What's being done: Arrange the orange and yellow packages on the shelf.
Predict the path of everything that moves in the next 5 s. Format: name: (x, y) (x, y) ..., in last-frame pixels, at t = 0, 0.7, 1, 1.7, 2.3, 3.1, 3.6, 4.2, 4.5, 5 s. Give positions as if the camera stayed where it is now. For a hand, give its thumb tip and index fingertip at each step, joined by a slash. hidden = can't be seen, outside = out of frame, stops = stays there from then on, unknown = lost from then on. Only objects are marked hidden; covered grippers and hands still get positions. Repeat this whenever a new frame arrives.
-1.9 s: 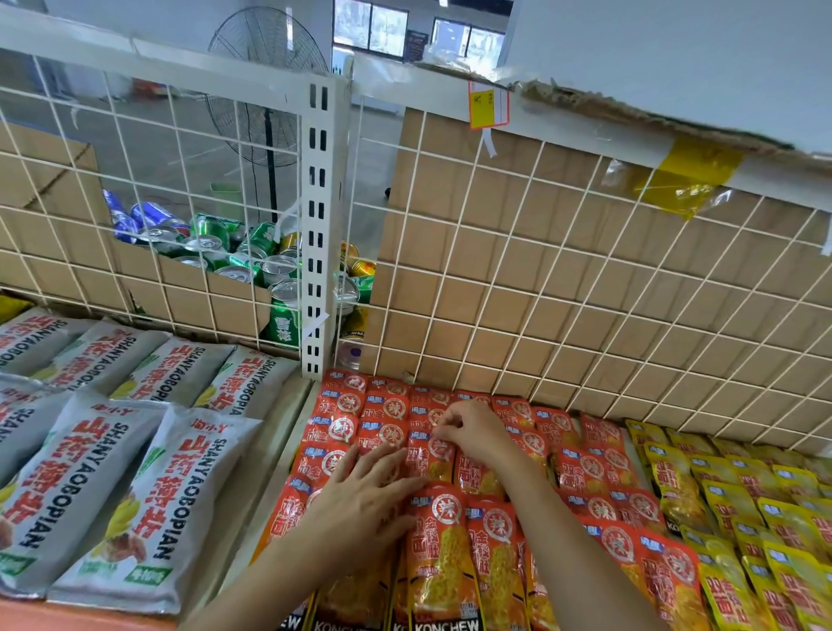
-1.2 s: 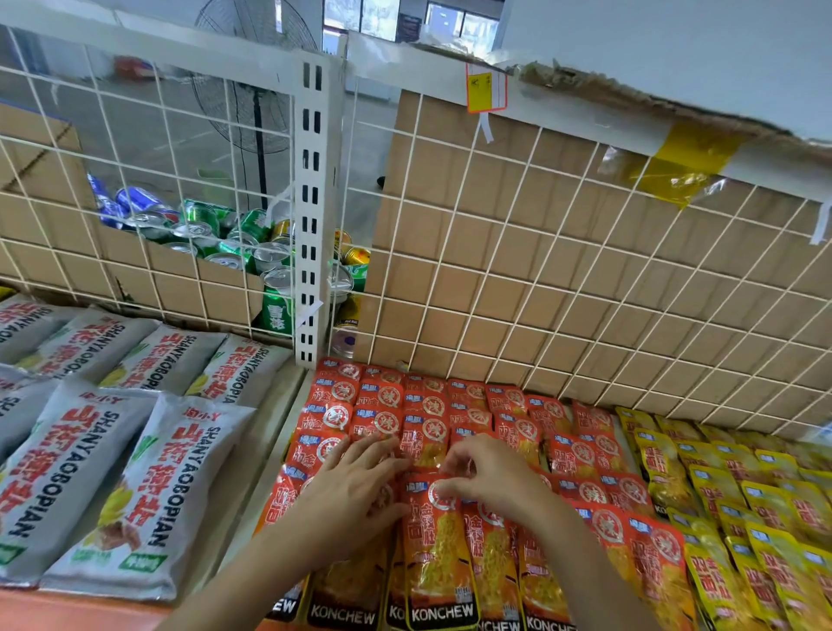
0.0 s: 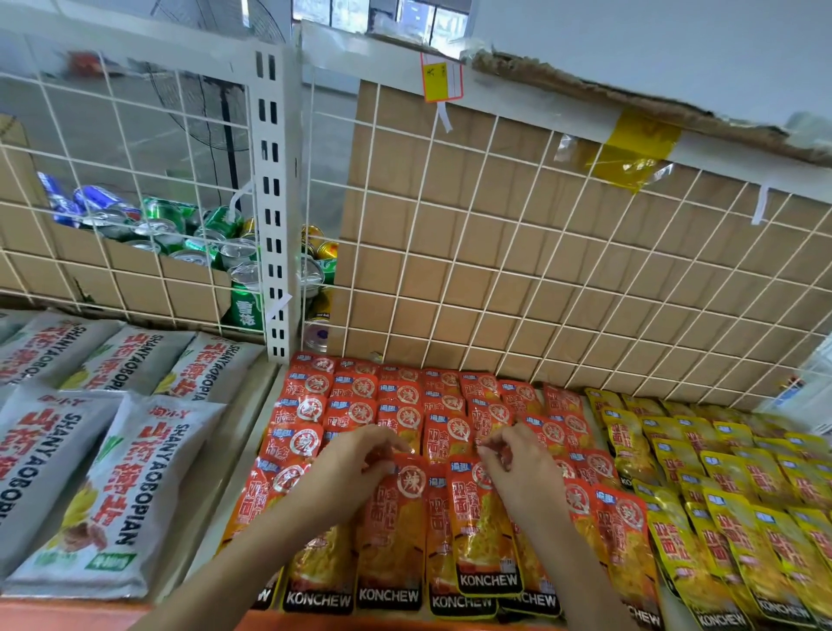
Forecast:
orange KONCHEW snack packet: (482, 526) (480, 529) (480, 529) (480, 529) (480, 529) (480, 529) (480, 529) (480, 529) (451, 531) (473, 537)
orange KONCHEW snack packet: (393, 533) (451, 486) (456, 489) (458, 492) (455, 497) (395, 539) stops
orange KONCHEW snack packet: hidden (398, 520) (398, 520) (397, 519) (396, 486) (397, 456) (397, 456) (397, 456) (397, 456) hidden
left hand: (394, 457)/(411, 445) (399, 479)/(407, 432) (409, 510)/(417, 429) (400, 451)/(418, 443) (404, 424)/(419, 414) (372, 446)/(386, 400) (372, 444)/(392, 404) (386, 446)/(405, 408) (398, 449)/(413, 413) (422, 520)/(411, 446)
right hand: (477, 445)/(480, 446) (455, 449)/(459, 441) (459, 456)/(464, 447) (462, 457)/(466, 444) (458, 460)/(466, 443) (388, 491)/(409, 439) (385, 492)/(412, 438) (388, 484)/(405, 444) (424, 462)/(435, 433) (445, 497)/(463, 436)

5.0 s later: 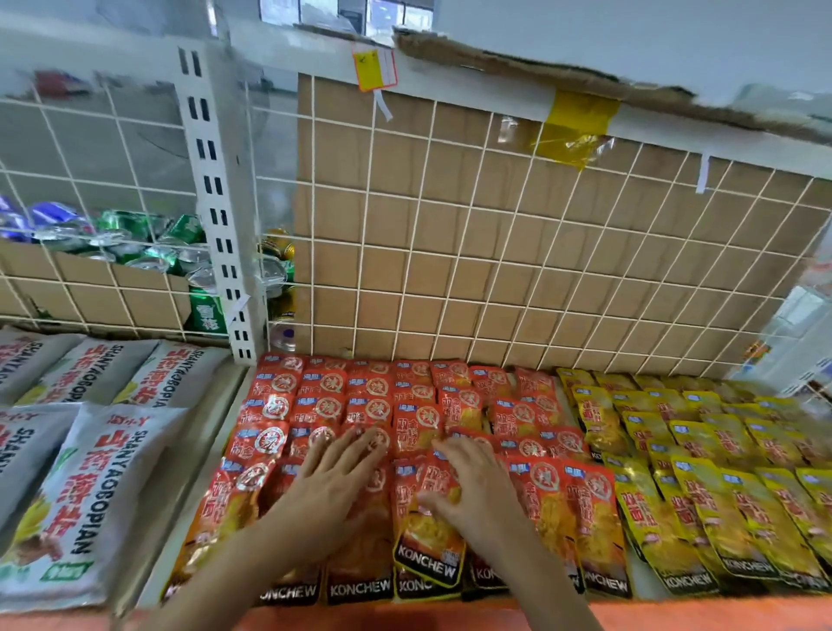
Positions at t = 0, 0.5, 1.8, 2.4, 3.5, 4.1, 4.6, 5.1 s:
orange KONCHEW snack packet: (433, 518) (451, 521) (443, 503) (485, 465) (492, 529) (507, 518) stops
orange KONCHEW snack packet: (422, 536) (422, 536) (434, 515) (485, 479) (461, 537) (464, 519) stops
orange KONCHEW snack packet: hidden hidden hidden (427, 526) (421, 517) (425, 502) (429, 482) (425, 484)
left hand: (389, 507)/(380, 436) (378, 489)/(367, 470) (418, 435)/(425, 413) (481, 452)/(476, 440) (446, 569)/(408, 502) (451, 550)/(423, 475) (444, 524)/(432, 430) (448, 539)/(430, 483)
right hand: (411, 483)/(429, 422) (428, 470)/(423, 432) (448, 437)/(435, 425) (479, 443)/(484, 420) (421, 483)/(419, 440) (442, 466)/(439, 438) (450, 459)/(445, 433) (428, 404)/(427, 396)

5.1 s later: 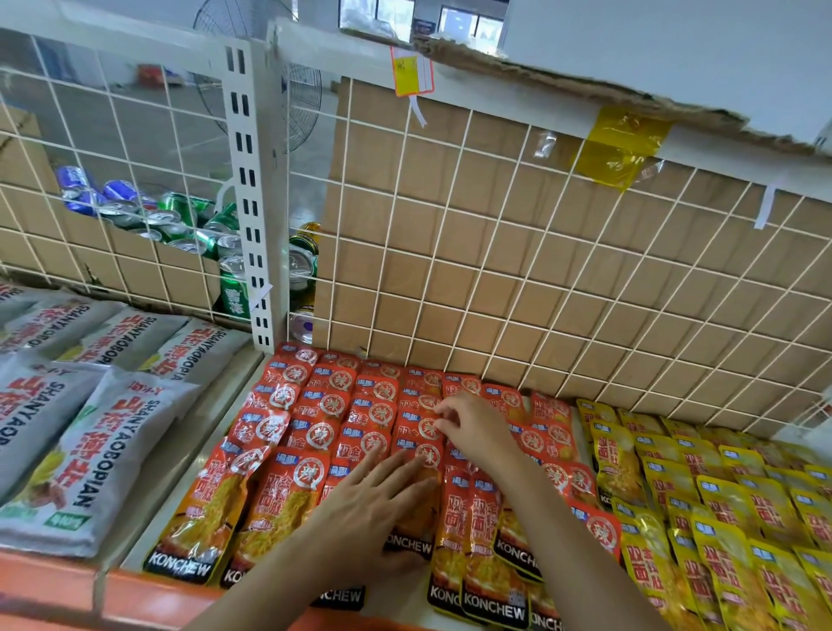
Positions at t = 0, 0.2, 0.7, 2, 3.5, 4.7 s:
orange KONCHEW snack packet: (451, 540) (451, 540) (451, 540) (451, 540) (451, 540) (426, 525)
left hand: (428, 558)/(422, 497) (430, 548)/(422, 492) (429, 550)/(423, 490) (408, 463)/(387, 397) (426, 503)/(411, 482) (437, 502)/(445, 435)
right hand: (432, 416)/(432, 407) (426, 416)/(432, 413) (427, 409)/(425, 408) (425, 416)/(435, 419) (428, 399)/(430, 378) (462, 451)/(461, 450)

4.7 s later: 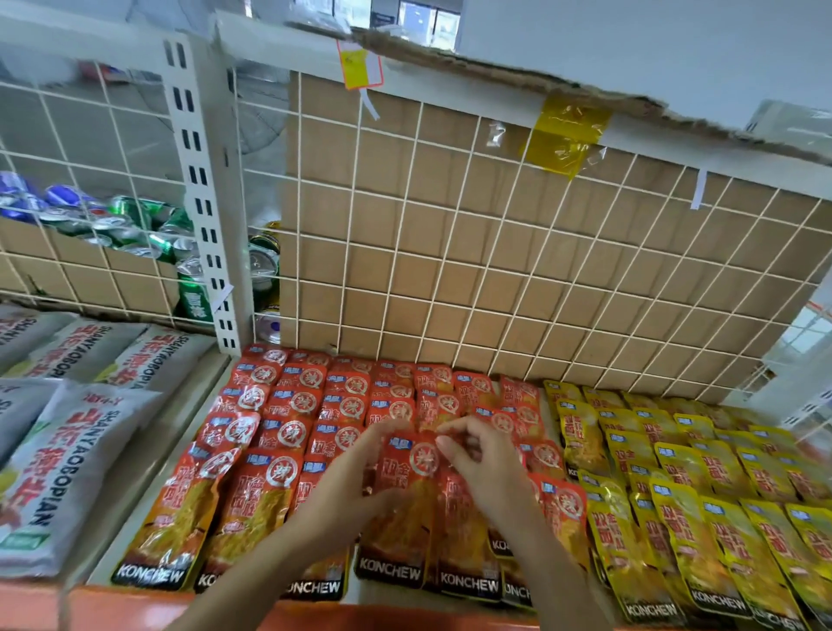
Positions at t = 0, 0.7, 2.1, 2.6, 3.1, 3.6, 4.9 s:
orange KONCHEW snack packet: (400, 510) (382, 533) stops
left hand: (411, 487)/(415, 422) (396, 515)/(385, 464) (408, 551)/(405, 502) (442, 467)/(414, 406) (438, 454)/(390, 396) (454, 453)/(413, 394) (452, 429)/(444, 385)
right hand: (433, 437)/(432, 435) (404, 519)/(419, 497) (423, 521)/(431, 451) (479, 485)/(465, 437) (475, 472)/(468, 430) (461, 452)/(459, 418) (445, 379)/(452, 375)

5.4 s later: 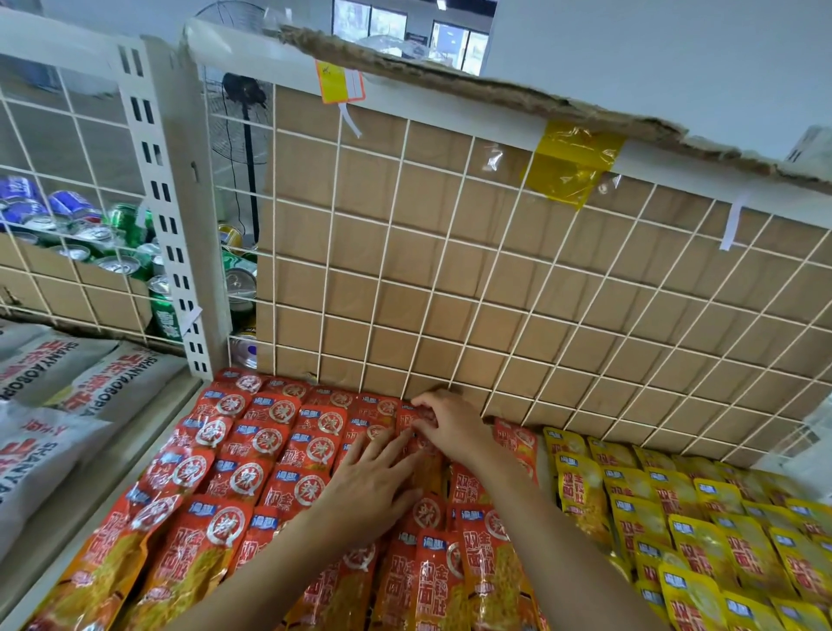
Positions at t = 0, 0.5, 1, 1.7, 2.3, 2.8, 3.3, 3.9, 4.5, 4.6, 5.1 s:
orange KONCHEW snack packet: (438, 596) (438, 596) (438, 596) (447, 617) (480, 623) stops
orange KONCHEW snack packet: (397, 572) (397, 572) (397, 572) (397, 572) (404, 617) (404, 609) (406, 612) (406, 595) (413, 570) stops
left hand: (424, 490)/(430, 436) (431, 491)/(433, 438) (414, 479)/(413, 441) (412, 556)/(407, 486) (414, 588)/(418, 509) (406, 573)/(425, 530) outside/(419, 585) outside/(413, 557) outside/(409, 539) outside/(410, 535) (436, 619)/(414, 524)
right hand: (410, 415)/(409, 397) (417, 414)/(420, 397) (469, 473)/(470, 449) (414, 606)/(429, 495) (445, 602)/(443, 508) (448, 538)/(454, 485) (423, 496)/(427, 492) (431, 471)/(432, 476) (432, 448)/(427, 442) (432, 450)/(425, 447) (425, 444)/(419, 439)

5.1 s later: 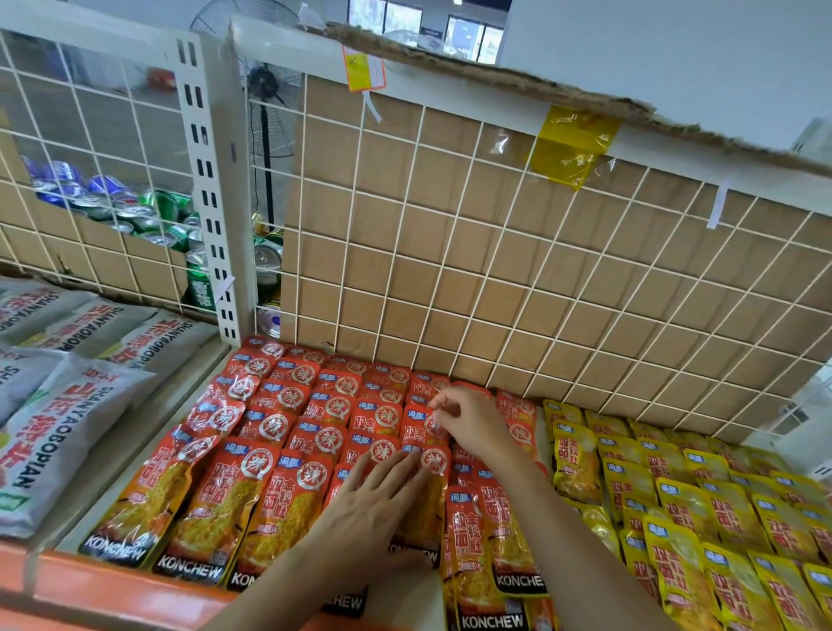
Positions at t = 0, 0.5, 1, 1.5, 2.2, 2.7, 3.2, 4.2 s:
left hand: (439, 546)/(421, 473) (437, 543)/(419, 478) (437, 549)/(423, 469) (440, 561)/(419, 485) (446, 554)/(423, 479) (446, 561)/(423, 479) (446, 558)/(422, 478) (443, 567)/(427, 484)
right hand: (433, 406)/(427, 402) (403, 402)/(395, 396) (402, 403)/(394, 396) (426, 409)/(424, 410) (423, 411)/(422, 411) (423, 414)/(422, 414) (429, 412)/(427, 409) (442, 413)/(445, 420)

